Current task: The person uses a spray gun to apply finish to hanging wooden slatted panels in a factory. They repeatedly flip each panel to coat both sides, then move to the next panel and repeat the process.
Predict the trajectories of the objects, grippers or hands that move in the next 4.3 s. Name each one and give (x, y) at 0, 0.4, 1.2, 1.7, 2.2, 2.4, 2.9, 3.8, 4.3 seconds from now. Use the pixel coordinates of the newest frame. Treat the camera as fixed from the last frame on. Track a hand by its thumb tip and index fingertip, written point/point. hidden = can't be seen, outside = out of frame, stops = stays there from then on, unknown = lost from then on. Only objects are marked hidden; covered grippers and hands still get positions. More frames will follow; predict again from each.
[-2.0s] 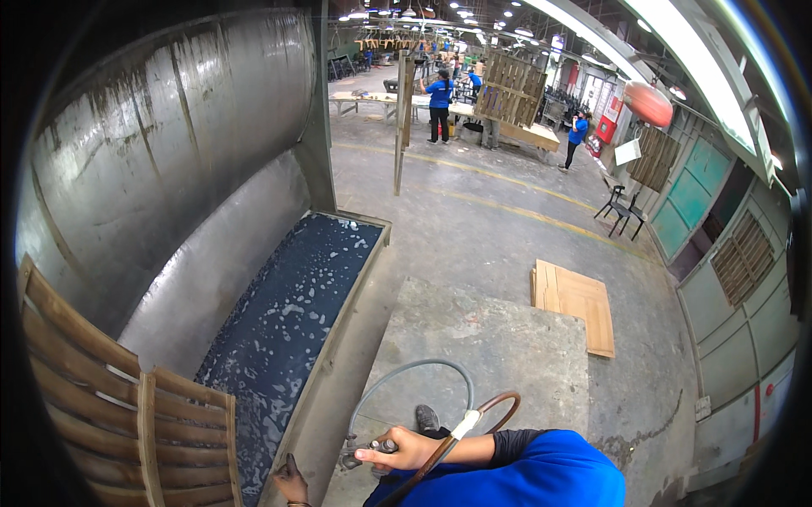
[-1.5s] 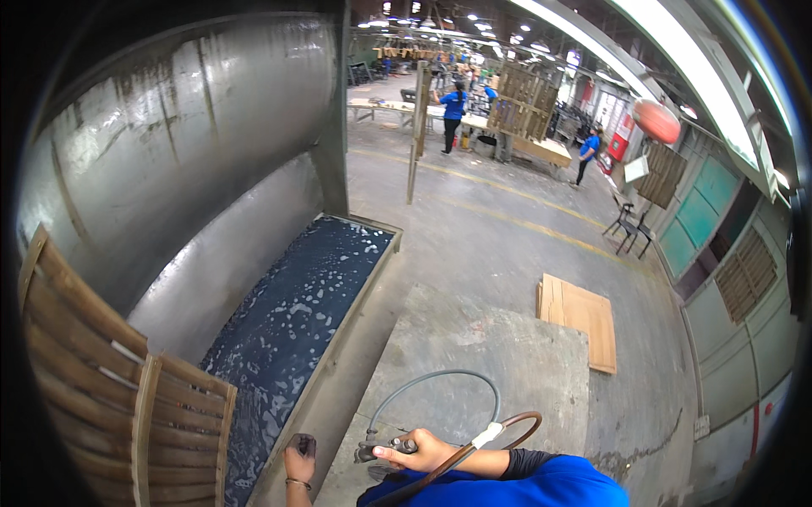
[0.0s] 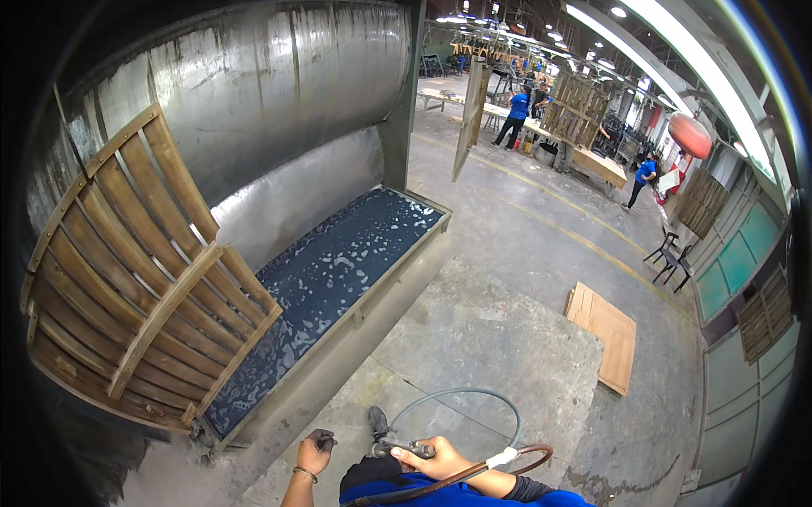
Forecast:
metal spray gun with hose: (405, 449) (414, 448) (411, 453) (414, 449) (416, 450) (419, 453) (412, 452) (328, 447) (307, 460)
left hand: (330, 440)/(331, 436) (341, 430)/(340, 431) (327, 440)/(331, 437) (328, 438)/(336, 439) (329, 439)/(338, 438) (332, 441)/(341, 440) (331, 447)/(339, 445) (278, 453)/(281, 451) (267, 455)/(269, 453)
right hand: (394, 452)/(410, 467) (405, 450)/(418, 466) (401, 456)/(416, 470) (404, 454)/(417, 467) (406, 455)/(419, 468) (409, 457)/(421, 469) (400, 456)/(414, 470) (315, 455)/(342, 465) (294, 464)/(324, 480)

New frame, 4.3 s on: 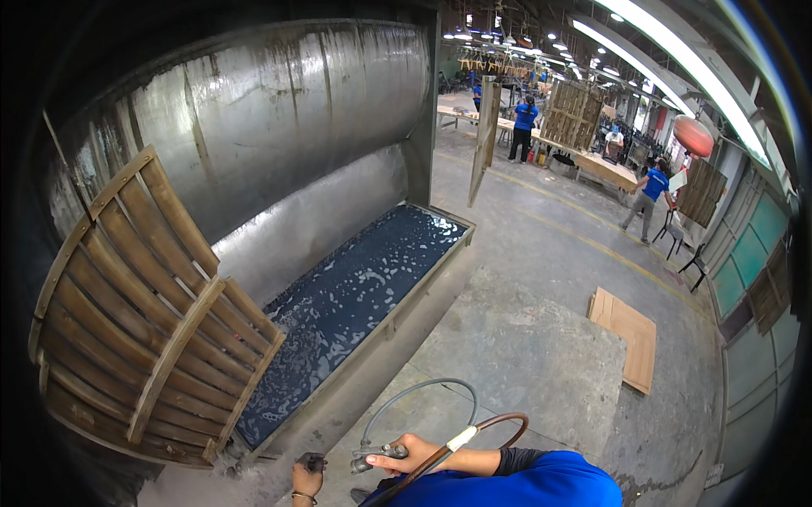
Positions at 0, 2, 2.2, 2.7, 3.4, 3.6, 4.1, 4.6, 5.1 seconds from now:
metal spray gun with hose: (381, 452) (309, 372) (253, 381) (131, 441) (105, 417) (107, 407) (133, 432) hidden hidden
wooden slatted panel: (152, 323) (152, 323) (120, 345) (119, 334) (128, 333) (132, 325) (132, 342) (116, 333) (124, 328)
left hand: (320, 459)/(322, 457) (128, 461)/(117, 467) (127, 450)/(116, 449) (126, 434)/(111, 430) (126, 428)/(112, 426) (113, 417)/(106, 411) (132, 405)/(110, 397) (116, 436)/(96, 436) (114, 449)/(105, 444)
right hand: (370, 458)/(396, 472) (317, 366)/(315, 393) (256, 380)/(253, 375) (114, 442)/(169, 461) (86, 413)/(142, 446) (87, 403)/(135, 427) (105, 438)/(153, 429) unknown

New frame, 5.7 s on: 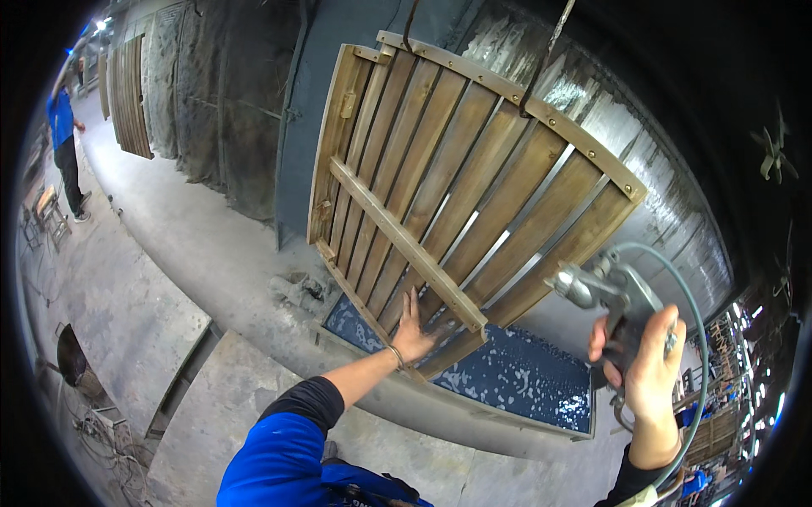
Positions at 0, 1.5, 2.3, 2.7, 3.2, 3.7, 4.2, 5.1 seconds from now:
metal spray gun with hose: (619, 302) (404, 185) (548, 496) outside (352, 504) (429, 495) outside (426, 444)
wooden slatted panel: (444, 209) (351, 154) (348, 173) (375, 229) (439, 367) (451, 326) (421, 247) (381, 173)
left hand: (441, 328)/(411, 287) (265, 228)/(263, 211) (251, 239)/(252, 234) (229, 254)/(231, 250) (218, 259)/(223, 263) (221, 259)/(225, 260) (226, 242)/(226, 238) (237, 219)/(237, 211)
right hand: (665, 303)/(625, 329) (433, 135)/(403, 218) outside/(534, 500) outside outside/(356, 495) outside/(417, 493) outside (432, 451)/(407, 453)

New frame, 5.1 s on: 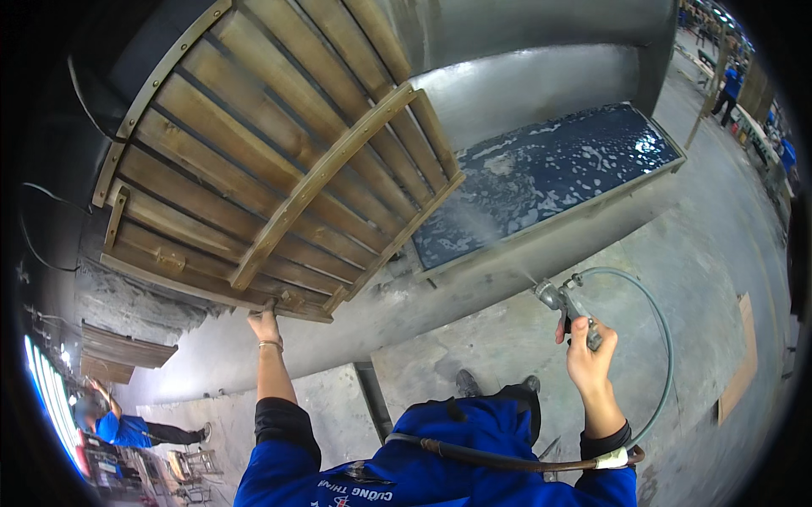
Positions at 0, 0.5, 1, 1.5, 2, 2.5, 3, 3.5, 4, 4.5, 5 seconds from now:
metal spray gun with hose: (568, 309) (532, 318) (522, 323) (521, 322) (550, 281) (552, 290) (582, 249) (528, 225) (493, 196) (400, 228) (306, 287)
wooden slatted panel: (285, 165) (280, 182) (291, 198) (298, 210) (296, 206) (294, 184) (290, 159) (275, 166) (269, 169) (266, 174) (261, 169)
left hand: (272, 299)/(265, 294) (277, 303)/(271, 304) (288, 309)/(287, 310) (286, 316)/(278, 317) (272, 314)/(264, 313) (262, 296)/(256, 294) (263, 289)/(256, 288) (265, 295)/(250, 290) (274, 302)/(253, 299) (277, 318)/(256, 298) (278, 318)/(256, 294)
right hand: (577, 314)/(561, 328) (546, 327)/(529, 334) (537, 327)/(527, 347) (525, 322)/(528, 340) (558, 278)/(547, 305) (569, 296)/(547, 308) (624, 326)/(572, 261) (549, 267)/(534, 217) (535, 242)/(509, 185) (401, 289)/(402, 205) (317, 344)/(316, 263)

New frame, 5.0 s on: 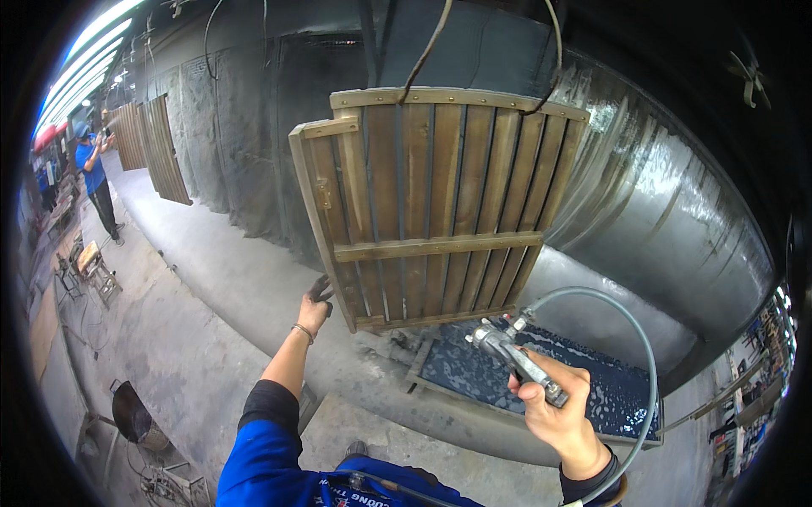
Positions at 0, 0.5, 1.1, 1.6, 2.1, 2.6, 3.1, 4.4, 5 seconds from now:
metal spray gun with hose: (514, 357) (466, 327) (416, 353) (492, 312) (665, 229) (588, 74) (498, 9) (677, 350) (605, 317)
wooden slatted panel: (431, 209) (430, 207) (429, 210) (428, 209) (417, 203) (396, 188) (404, 175) (391, 168) (344, 185)
left hand: (325, 309)/(326, 275) (321, 302)/(327, 273) (312, 300)/(324, 274) (321, 288)/(327, 273) (313, 280)/(325, 286) (342, 293)/(331, 259) (385, 291)/(363, 257) (439, 267)/(413, 250) (276, 212)/(231, 223)
right hand: (505, 396)/(517, 347) (466, 374)/(473, 319) (409, 355)/(420, 355) (508, 355)/(497, 315) (683, 226)/(654, 239) (613, 49)/(588, 95) outside/(507, 25) (738, 413)/(658, 369) (627, 350)/(599, 317)

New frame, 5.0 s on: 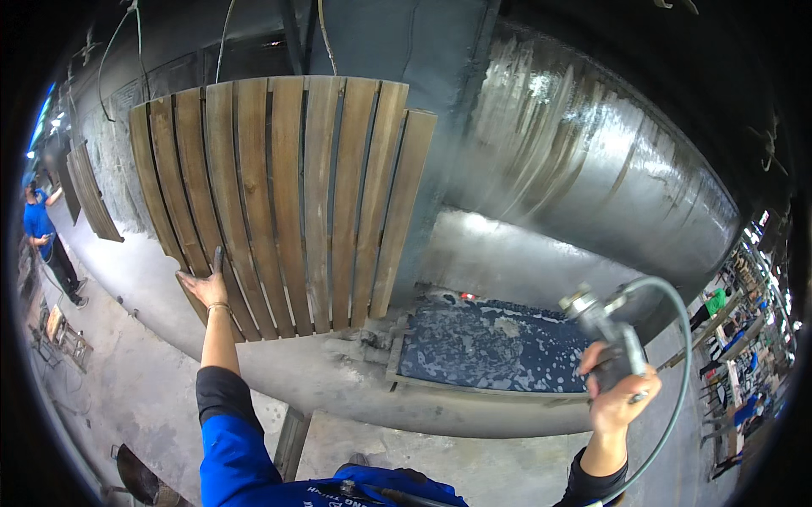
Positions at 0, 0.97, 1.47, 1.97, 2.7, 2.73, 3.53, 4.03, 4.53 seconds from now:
metal spray gun with hose: (609, 340) (536, 322) (402, 370) (352, 372) (294, 382) (304, 383) (423, 369) (518, 353) (461, 390)
wooden slatted panel: (285, 205) (262, 208) (270, 206) (260, 208) (255, 208) (254, 209) (213, 217) (230, 227) (238, 227)
left hand: (219, 251)/(176, 273) (145, 253)/(156, 256) (154, 261)/(167, 260) (150, 263)/(163, 263) (143, 270)/(165, 275) (143, 270)/(165, 275) (183, 319)/(188, 311) (266, 326)/(264, 311) (247, 391)/(249, 393)
right hand: (639, 380)/(598, 333) (543, 381)/(520, 314) (386, 401)/(410, 361) (337, 386)/(357, 364) (289, 397)/(292, 370) (303, 393)/(307, 371) (441, 387)/(427, 381) (575, 402)/(509, 349) (461, 387)/(464, 406)

